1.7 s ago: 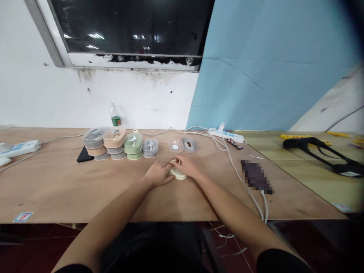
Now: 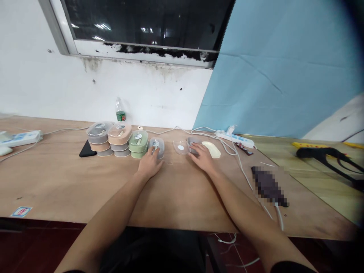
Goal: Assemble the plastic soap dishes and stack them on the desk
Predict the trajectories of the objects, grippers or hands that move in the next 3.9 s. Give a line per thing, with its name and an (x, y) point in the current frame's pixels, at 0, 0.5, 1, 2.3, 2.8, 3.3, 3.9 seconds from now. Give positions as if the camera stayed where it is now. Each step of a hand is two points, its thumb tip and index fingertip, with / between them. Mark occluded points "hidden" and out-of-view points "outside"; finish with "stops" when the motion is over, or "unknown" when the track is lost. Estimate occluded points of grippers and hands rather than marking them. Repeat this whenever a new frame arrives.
clear soap dish lid: (156, 145) (161, 148) (162, 147) (180, 141) (181, 143) stops
gray soap dish body: (158, 150) (162, 153) (164, 153) (161, 154) (162, 155) (161, 153) (165, 146)
left hand: (163, 160)/(160, 148) (167, 163)/(165, 152) (168, 159)/(164, 147) (167, 168)/(160, 153) (167, 167)/(160, 154) (168, 164)/(161, 153) (168, 157)/(166, 147)
right hand: (190, 153)/(189, 147) (186, 156)/(183, 152) (179, 160)/(176, 157) (185, 151)/(181, 146) (183, 152)/(179, 151) (181, 152)/(179, 148) (171, 162)/(170, 163)

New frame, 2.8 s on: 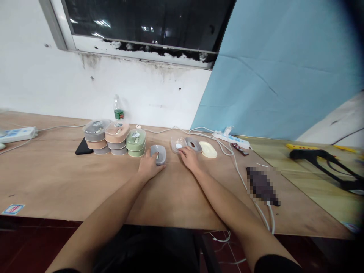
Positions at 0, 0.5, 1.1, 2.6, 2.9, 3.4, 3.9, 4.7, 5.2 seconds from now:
gray soap dish body: (159, 154) (159, 152) (163, 145) (160, 146) (161, 146) (162, 147) (162, 143) (197, 137) (194, 143)
cream soap dish tray: hidden hidden (170, 149) (208, 145) (207, 146) (207, 146) (212, 149) stops
left hand: (164, 166)/(158, 153) (165, 163)/(158, 152) (165, 156)/(164, 145) (164, 157)/(162, 149) (164, 157)/(162, 149) (165, 158)/(162, 149) (163, 155)/(164, 148) (145, 148)/(143, 138) (146, 150)/(143, 140)
right hand: (180, 151)/(177, 150) (178, 151)/(177, 148) (168, 161)/(167, 162) unknown

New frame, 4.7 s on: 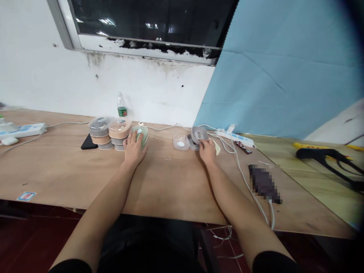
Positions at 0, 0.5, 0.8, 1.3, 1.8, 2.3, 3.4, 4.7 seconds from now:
gray soap dish body: (199, 135) (196, 141) (196, 141) (197, 140) (199, 143) stops
clear soap dish lid: (139, 133) (140, 136) (139, 135) (149, 133) (160, 147) (165, 146) (180, 144) (181, 142)
green soap dish body: (141, 138) (142, 141) (141, 140) (149, 139) (161, 151) (166, 154) (161, 151) (164, 153)
left hand: (147, 145)/(145, 135) (148, 147)/(145, 136) (147, 146)/(139, 134) (154, 147)/(146, 135) (163, 159)/(160, 144) (164, 162)/(172, 147) (162, 160)/(162, 146) (165, 160)/(162, 153)
right hand: (201, 144)/(199, 140) (196, 145)/(196, 146) (195, 145)/(196, 147) (196, 143)/(197, 145) (172, 154)/(173, 151) (167, 158)/(168, 148) (172, 156)/(173, 151) (182, 147)/(182, 145)

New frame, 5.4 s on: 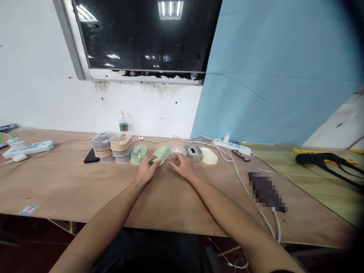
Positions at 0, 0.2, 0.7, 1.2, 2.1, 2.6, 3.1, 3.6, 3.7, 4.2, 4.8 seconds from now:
green soap dish body: (162, 155) (164, 154) (156, 149) (160, 152) (162, 154) (164, 148) (196, 144) (192, 147) stops
cream soap dish tray: hidden hidden (185, 140) (213, 148) (211, 155) stops
green soap dish body: (138, 156) (138, 156) (138, 156) (138, 156) (138, 156) (138, 156) (141, 155) (148, 158) stops
clear soap dish lid: (138, 152) (138, 152) (138, 152) (138, 152) (138, 152) (138, 152) (140, 150) (147, 154) stops
left hand: (160, 160)/(159, 159) (162, 160)/(164, 161) (155, 156)/(157, 157) (159, 159)/(159, 157) (159, 161)/(159, 159) (162, 163)/(166, 156) (147, 158)/(145, 153) (153, 162)/(148, 155) stops
right hand: (171, 162)/(173, 154) (162, 168)/(166, 161) (190, 151)/(188, 149) (217, 149)/(218, 151) (221, 152)/(222, 151) (166, 162)/(164, 158) (195, 150)/(194, 149) (194, 151)/(194, 147) (194, 152)/(195, 147) (190, 156)/(198, 146) (191, 153)/(199, 147)

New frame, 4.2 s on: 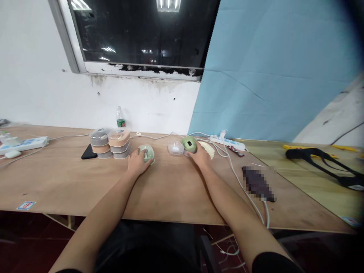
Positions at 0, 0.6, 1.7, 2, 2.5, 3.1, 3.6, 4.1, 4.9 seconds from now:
green soap dish body: (147, 155) (147, 155) (147, 155) (147, 155) (151, 155) (147, 154) (150, 155) (149, 155) (155, 147)
clear soap dish lid: (146, 152) (146, 152) (146, 151) (146, 151) (151, 148) (159, 145) (174, 147) (175, 145) (176, 144)
left hand: (152, 160)/(146, 151) (151, 159)/(146, 151) (151, 160)/(145, 150) (151, 159)/(144, 150) (155, 155)/(148, 144) (163, 164)/(158, 149) (158, 164)/(153, 157) (154, 163)/(150, 157) (157, 156)/(157, 149)
right hand: (187, 152)/(195, 142) (188, 149)/(196, 143) (193, 146)/(196, 143) (194, 145)/(199, 141) (165, 161)/(163, 156) (169, 155)/(165, 152) (174, 149)/(170, 146) (173, 151)/(171, 147) (160, 156)/(160, 158)

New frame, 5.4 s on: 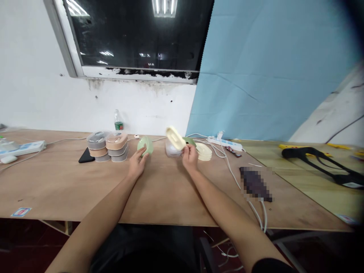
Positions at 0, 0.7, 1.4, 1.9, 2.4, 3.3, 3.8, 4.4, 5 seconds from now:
green soap dish body: (145, 146) (147, 148) (149, 149) (149, 148) (149, 149) (164, 140) (188, 141) stops
cream soap dish tray: (176, 138) (205, 147) (202, 146) (204, 146) (202, 148) stops
pink soap dish with clear lid: (116, 141) (116, 141) (116, 141) (116, 141) (116, 141) (116, 141) (117, 141) (123, 142) (155, 159)
left hand: (148, 153)/(147, 148) (150, 155)/(150, 150) (150, 156)/(150, 151) (150, 156)/(150, 151) (151, 157)/(151, 152) (157, 163)/(157, 151) (127, 147)/(116, 137) (128, 148)/(118, 140) (154, 165)/(152, 153)
right hand: (186, 147)/(184, 147) (212, 151)/(211, 152) (198, 148)/(207, 144) (201, 152)/(207, 147) (200, 147)/(206, 144) (171, 154)/(167, 151) (188, 148)/(184, 144) (182, 149)/(180, 145) (162, 167)/(160, 153)

